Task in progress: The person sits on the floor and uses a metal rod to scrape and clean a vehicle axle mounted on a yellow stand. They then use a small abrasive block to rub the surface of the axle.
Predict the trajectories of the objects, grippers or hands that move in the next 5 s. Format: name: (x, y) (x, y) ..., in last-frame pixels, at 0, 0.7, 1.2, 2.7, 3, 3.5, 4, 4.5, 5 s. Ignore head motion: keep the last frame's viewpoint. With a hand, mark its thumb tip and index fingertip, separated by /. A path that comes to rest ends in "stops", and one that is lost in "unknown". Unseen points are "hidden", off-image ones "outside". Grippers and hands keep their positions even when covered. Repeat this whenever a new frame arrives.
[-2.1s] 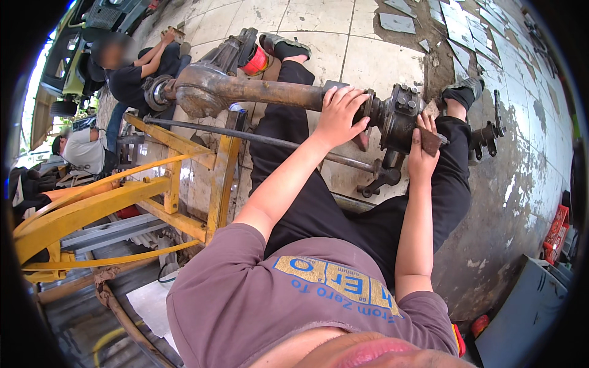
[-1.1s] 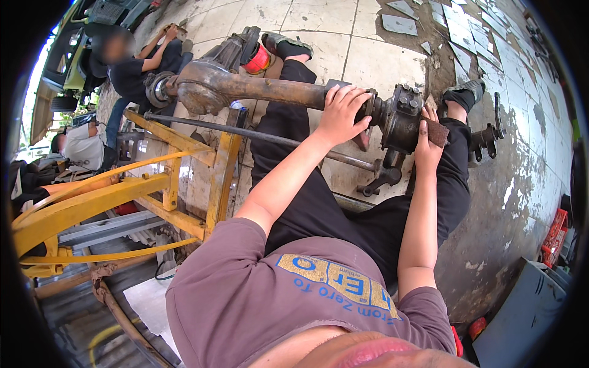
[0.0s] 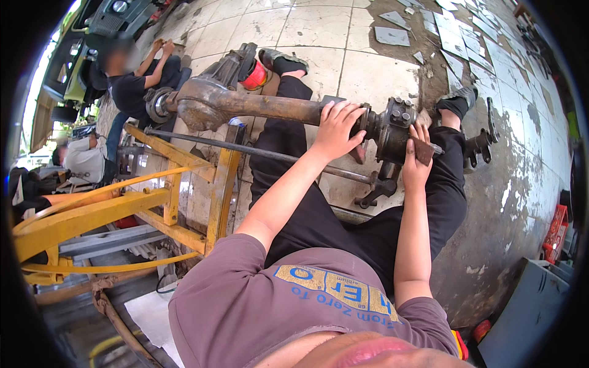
brown abrasive pad: (422, 150) (430, 140) (431, 145) (413, 126) stops
right hand: (412, 137)/(412, 124) (416, 134)/(415, 121) (420, 135)/(417, 122) (415, 164)/(406, 134) (422, 172)/(407, 137) (409, 132)/(417, 116) (414, 150)/(418, 121) (413, 147)/(418, 121) (409, 136)/(420, 118)

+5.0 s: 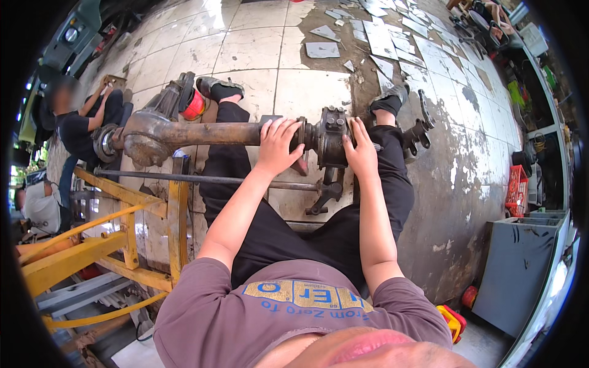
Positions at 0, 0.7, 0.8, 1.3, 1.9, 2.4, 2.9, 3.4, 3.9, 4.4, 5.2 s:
right hand: (345, 140)/(353, 122) (347, 139)/(350, 125) (349, 134)/(351, 120) (347, 140)/(350, 124) (347, 136)/(351, 121) (350, 135)/(350, 123) (353, 133)/(353, 120) (355, 136)/(356, 124) (354, 139)/(355, 126) (356, 135)/(358, 121) (352, 134)/(353, 121)

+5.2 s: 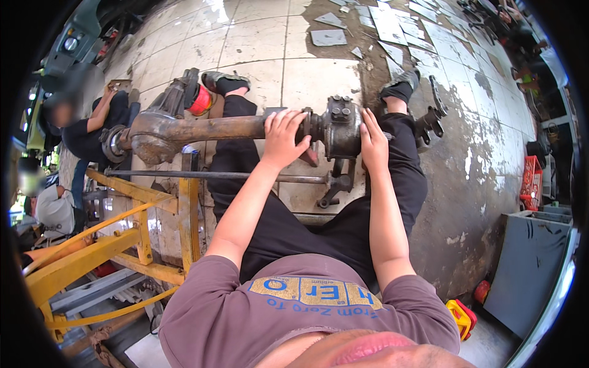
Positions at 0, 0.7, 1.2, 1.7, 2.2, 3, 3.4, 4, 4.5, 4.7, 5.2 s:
brown abrasive pad: (362, 120) (361, 121) (361, 120) (363, 125) (358, 125) (367, 120) (370, 122) (366, 121) (374, 118) (373, 120) (368, 119)
right hand: (362, 124)/(364, 109) (360, 126)/(362, 113) (362, 123)/(364, 111) (361, 129)/(365, 115) (359, 130)/(361, 117) (365, 120)/(366, 108) (370, 118)/(372, 106) (367, 121)/(366, 109) (371, 121)/(372, 107) (374, 120)/(376, 106) (368, 122)/(369, 108)

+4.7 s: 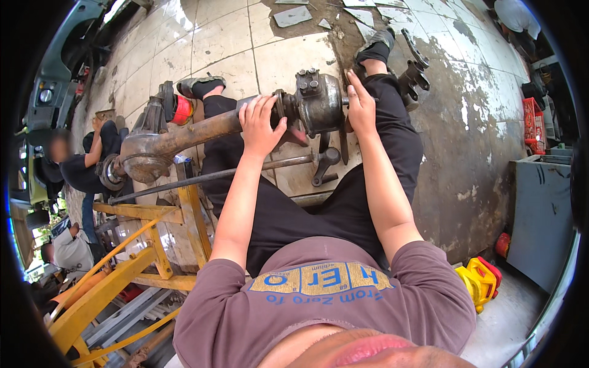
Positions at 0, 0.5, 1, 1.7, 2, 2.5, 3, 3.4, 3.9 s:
brown abrasive pad: (348, 86) (344, 86) (348, 88) (337, 92) (339, 89) (341, 94) (343, 86) (340, 92) (351, 83)
right hand: (349, 85)/(348, 71) (343, 89)/(342, 75) (346, 88)/(344, 76) (335, 92)/(334, 78) (339, 90)/(337, 76) (341, 97)/(340, 82) (343, 86)/(341, 73) (341, 94)/(339, 80) (350, 84)/(348, 72)

